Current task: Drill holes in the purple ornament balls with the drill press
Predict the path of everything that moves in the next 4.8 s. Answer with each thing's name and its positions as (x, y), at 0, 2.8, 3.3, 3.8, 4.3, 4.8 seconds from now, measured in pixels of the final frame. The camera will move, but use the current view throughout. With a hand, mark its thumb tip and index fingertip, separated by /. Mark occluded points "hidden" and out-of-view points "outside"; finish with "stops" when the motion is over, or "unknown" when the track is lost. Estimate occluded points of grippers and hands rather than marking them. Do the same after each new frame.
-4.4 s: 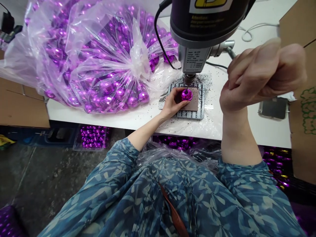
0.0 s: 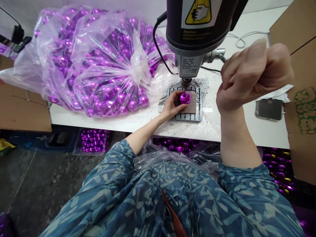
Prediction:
drill press feed lever: (223, 59) hidden hidden (224, 51) (222, 59) (222, 62)
purple ornament ball: hidden (168, 90) (182, 96) (185, 98) stops
left hand: (187, 106)/(184, 92) (166, 87)/(166, 86) (184, 99)/(180, 90) (187, 106)/(183, 93) stops

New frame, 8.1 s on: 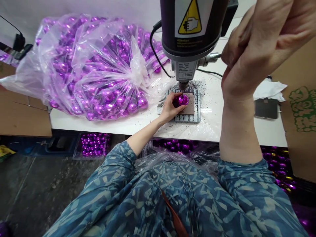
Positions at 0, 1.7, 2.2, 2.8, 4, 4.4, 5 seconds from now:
purple ornament ball: (183, 100) (184, 147) hidden hidden hidden hidden hidden
purple ornament ball: hidden hidden hidden (160, 88) (179, 99) (179, 98) (183, 100)
left hand: (186, 106)/(182, 94) (183, 157)/(187, 150) unknown

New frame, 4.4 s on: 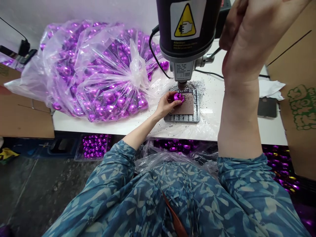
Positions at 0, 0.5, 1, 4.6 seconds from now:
drill press feed lever: (216, 52) (216, 51) (212, 60) (214, 54)
left hand: (183, 102)/(177, 93) (187, 105)/(181, 94) stops

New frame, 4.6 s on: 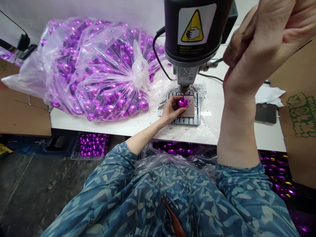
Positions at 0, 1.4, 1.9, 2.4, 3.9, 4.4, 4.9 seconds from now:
drill press feed lever: (219, 61) hidden hidden (221, 54) hidden hidden (216, 67)
purple ornament ball: hidden hidden hidden (149, 70) (178, 99) (183, 103) (183, 103)
left hand: (187, 109)/(181, 98) (187, 114)/(180, 104) (162, 91)/(165, 89) (158, 81)/(156, 76) (177, 101)/(171, 96) (185, 108)/(179, 98) (187, 110)/(180, 99)

